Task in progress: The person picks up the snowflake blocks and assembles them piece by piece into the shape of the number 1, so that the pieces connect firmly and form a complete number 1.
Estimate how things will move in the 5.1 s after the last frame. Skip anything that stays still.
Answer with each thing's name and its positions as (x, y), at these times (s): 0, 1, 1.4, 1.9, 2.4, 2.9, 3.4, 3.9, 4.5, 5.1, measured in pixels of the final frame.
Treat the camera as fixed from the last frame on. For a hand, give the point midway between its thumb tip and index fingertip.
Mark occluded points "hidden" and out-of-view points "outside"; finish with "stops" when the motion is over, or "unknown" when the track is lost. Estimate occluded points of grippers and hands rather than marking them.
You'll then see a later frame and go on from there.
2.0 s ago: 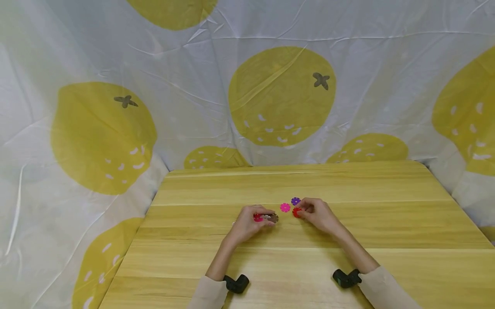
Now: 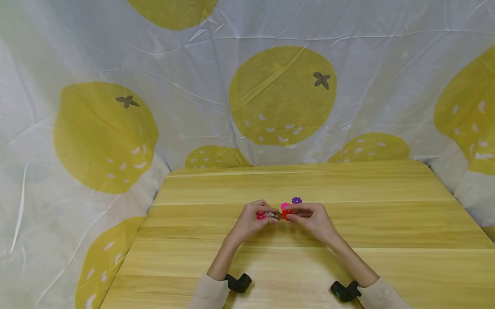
red snowflake block: (285, 215) (282, 215) (281, 216) (282, 216) (282, 214) (281, 213) (273, 212) stops
right hand: (281, 215) (280, 215) (280, 216) (281, 215) (281, 211) (282, 209) (291, 203) (284, 206) (281, 208) (286, 211)

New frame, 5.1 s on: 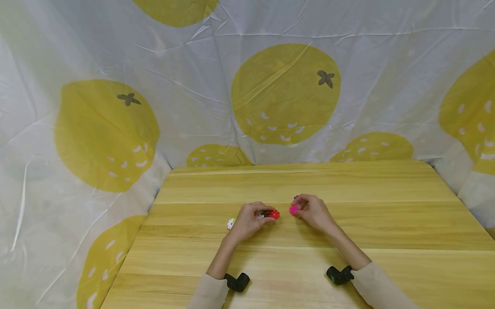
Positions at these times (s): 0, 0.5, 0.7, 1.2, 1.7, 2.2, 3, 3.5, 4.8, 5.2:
pink snowflake block: (295, 210) (292, 213) (291, 215) (290, 215) (288, 215) (286, 214) (286, 212) (284, 211) (278, 212) (279, 211)
left hand: (270, 216) (272, 216) (273, 216) (275, 216) (276, 217) (275, 216) (275, 213) (280, 211) (275, 212) (276, 212)

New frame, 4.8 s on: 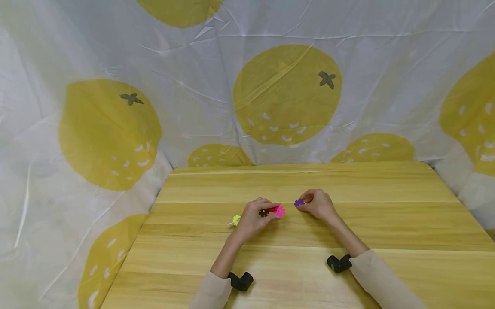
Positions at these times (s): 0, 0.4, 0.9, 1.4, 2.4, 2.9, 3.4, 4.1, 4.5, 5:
multicolored snowflake block chain: (262, 213) (263, 212) (263, 213) (265, 212) (265, 212) (264, 209) (264, 209) (271, 204) (280, 215) (287, 210)
red snowflake block: (271, 210) (273, 210) (273, 210) (274, 210) (275, 211) (274, 208) (279, 206) (286, 196) (290, 192) (290, 190)
pink snowflake block: (279, 211) (280, 211) (280, 211) (283, 210) (284, 213) (284, 208) (288, 205) (293, 192) (294, 187) (291, 183)
purple snowflake block: (299, 203) (292, 205) (294, 209) (295, 210) (291, 213) (292, 207) (296, 204) (299, 188) (298, 181) (291, 176)
left hand: (276, 212) (277, 212) (278, 212) (279, 212) (280, 216) (280, 210) (276, 209) (275, 203) (281, 201) (282, 207)
right hand: (295, 204) (288, 204) (289, 208) (291, 209) (287, 212) (290, 206) (293, 203) (301, 195) (281, 207) (285, 204)

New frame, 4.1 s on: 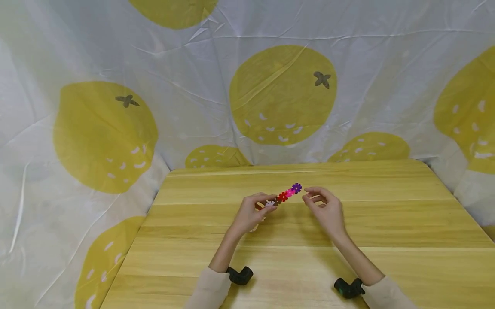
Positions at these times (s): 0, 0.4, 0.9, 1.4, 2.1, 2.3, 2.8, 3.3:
multicolored snowflake block chain: (268, 204) (277, 215) (285, 211) stops
purple snowflake block: (296, 188) (294, 181) (288, 176) (284, 179) stops
left hand: (273, 203) (278, 202) (279, 207) (282, 205) (283, 209) (284, 208) (283, 208) (281, 210)
right hand: (298, 195) (279, 207) (283, 204) stops

